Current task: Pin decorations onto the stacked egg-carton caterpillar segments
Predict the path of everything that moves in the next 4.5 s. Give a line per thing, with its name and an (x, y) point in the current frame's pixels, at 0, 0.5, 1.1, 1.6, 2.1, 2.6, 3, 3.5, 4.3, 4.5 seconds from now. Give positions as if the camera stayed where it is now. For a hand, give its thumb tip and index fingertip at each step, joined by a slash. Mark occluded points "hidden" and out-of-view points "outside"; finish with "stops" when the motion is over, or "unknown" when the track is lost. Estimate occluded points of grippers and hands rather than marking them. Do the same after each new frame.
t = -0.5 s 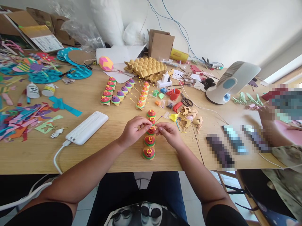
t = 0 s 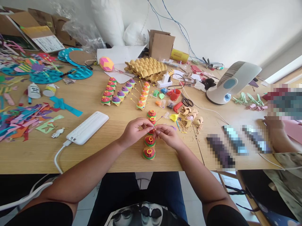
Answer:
thin pin with purple clay tip: (155, 128) (156, 128) hidden hidden hidden hidden (151, 124) (149, 120) (152, 128) (153, 128)
left hand: (153, 128)/(153, 127) (154, 129)/(154, 129) (156, 133)/(158, 130) (154, 133)/(156, 132) (154, 133)/(156, 133) (153, 132)/(154, 132) (150, 125)/(151, 125) (148, 121)/(150, 120) (152, 128)/(156, 129) (154, 130)/(154, 129)
right hand: (156, 132)/(151, 130) (157, 129)/(155, 127) (154, 133)/(154, 134) (154, 133)/(155, 134) (155, 132)/(156, 134) (154, 133)/(154, 135) (158, 128)/(157, 130) (159, 127)/(158, 132) (155, 135)/(155, 138) (155, 135)/(155, 139)

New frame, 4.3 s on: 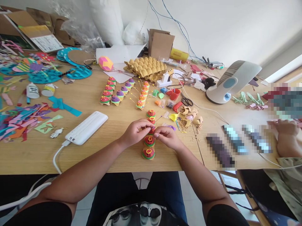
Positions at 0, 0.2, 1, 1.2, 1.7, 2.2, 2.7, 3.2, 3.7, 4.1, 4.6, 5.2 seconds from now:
thin pin with purple clay tip: (152, 128) (152, 128) (154, 129) (155, 129) (155, 129) (155, 130) (155, 130) (155, 129) (155, 129) (154, 128) (149, 123) (146, 120)
left hand: (151, 128)/(155, 129) (153, 130)/(154, 129) (155, 132)/(153, 133) (154, 131)/(153, 131) (154, 130)/(155, 129) (154, 132)/(155, 131) (155, 133)/(155, 130) (154, 130)/(155, 130) (154, 129)/(154, 128) (153, 128)/(151, 131) (150, 123)/(147, 128) (144, 117)/(149, 124)
right hand: (154, 134)/(155, 137) (154, 135)/(154, 138) (156, 137)/(156, 141) (160, 132)/(160, 138) (158, 133)/(158, 138) (156, 134)/(157, 139) (157, 135)/(157, 140) (159, 132)/(160, 137) (160, 129)/(159, 135) (158, 131)/(157, 136) (158, 126)/(160, 128) (158, 127)/(160, 128)

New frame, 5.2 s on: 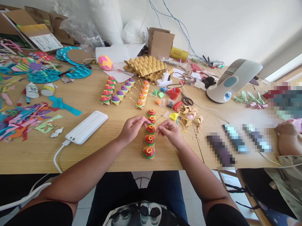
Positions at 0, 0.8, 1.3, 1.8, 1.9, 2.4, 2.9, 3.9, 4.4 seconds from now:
thin pin with purple clay tip: (146, 120) (149, 121) (150, 120) (150, 121) (151, 123) (141, 114) (143, 116) stops
left hand: (144, 117)/(149, 124) (149, 123)/(151, 121) (150, 122)/(150, 120) (151, 125)/(153, 118) (153, 128)/(154, 124) (144, 115)/(144, 115) (145, 117)/(145, 117) stops
right hand: (158, 126)/(160, 128) (158, 127)/(160, 128) (159, 127)/(161, 128) (158, 127)/(161, 128) (157, 128)/(159, 129) (159, 126)/(160, 127) (155, 128)/(154, 130) stops

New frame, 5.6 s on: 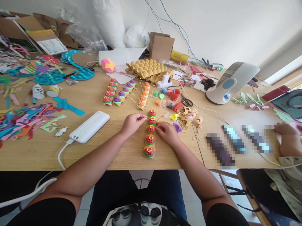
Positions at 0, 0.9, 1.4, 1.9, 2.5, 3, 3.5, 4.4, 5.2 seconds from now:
left hand: (147, 118)/(147, 118) (147, 118)/(147, 118) (147, 118)/(148, 118) (147, 118)/(148, 119) (147, 119)/(148, 119) (147, 119)/(148, 119) (147, 119)/(148, 119) (147, 119)/(147, 117) (142, 121)/(144, 115)

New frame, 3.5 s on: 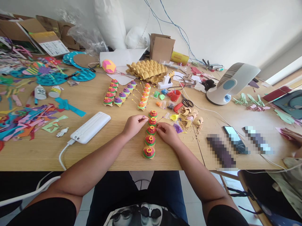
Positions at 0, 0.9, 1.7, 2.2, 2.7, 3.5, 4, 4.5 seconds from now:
red and green egg-carton caterpillar with yellow rings: (151, 134) (151, 134) (151, 134) (151, 134) (151, 134) (155, 129) stops
thin pin with purple clay tip: (146, 117) (145, 118) (144, 116) (144, 119) (141, 120) (141, 120) (141, 120) (139, 122)
left hand: (148, 119)/(148, 120) (148, 120)/(148, 118) (142, 122)/(145, 115) (140, 125)/(141, 122) (142, 136)/(146, 135) (147, 129)/(150, 129) (137, 117)/(139, 115) (137, 122)/(136, 123)
right hand: (157, 129)/(158, 131) (158, 129)/(158, 130) (158, 129)/(159, 129) (159, 127)/(160, 129) (157, 128)/(159, 133) (160, 125)/(162, 129) (163, 124)/(162, 123) (167, 120)/(167, 128)

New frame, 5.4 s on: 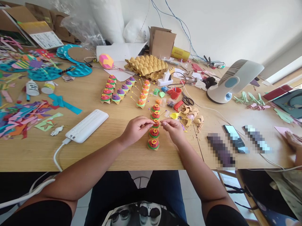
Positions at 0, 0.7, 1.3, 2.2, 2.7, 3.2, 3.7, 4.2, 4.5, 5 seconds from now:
left hand: (152, 124)/(155, 124) (154, 126)/(156, 126) (155, 126)/(156, 126) (155, 127)/(156, 127) (148, 120)/(150, 120) (138, 120)/(136, 121) (139, 121)/(138, 121) (137, 120)/(137, 121) (136, 119)/(136, 121) (135, 118)/(135, 120)
right hand: (162, 122)/(160, 124) (162, 122)/(160, 125) (160, 124)/(157, 124) (162, 122)/(161, 124) (162, 122)/(162, 123) (174, 116)/(173, 118) stops

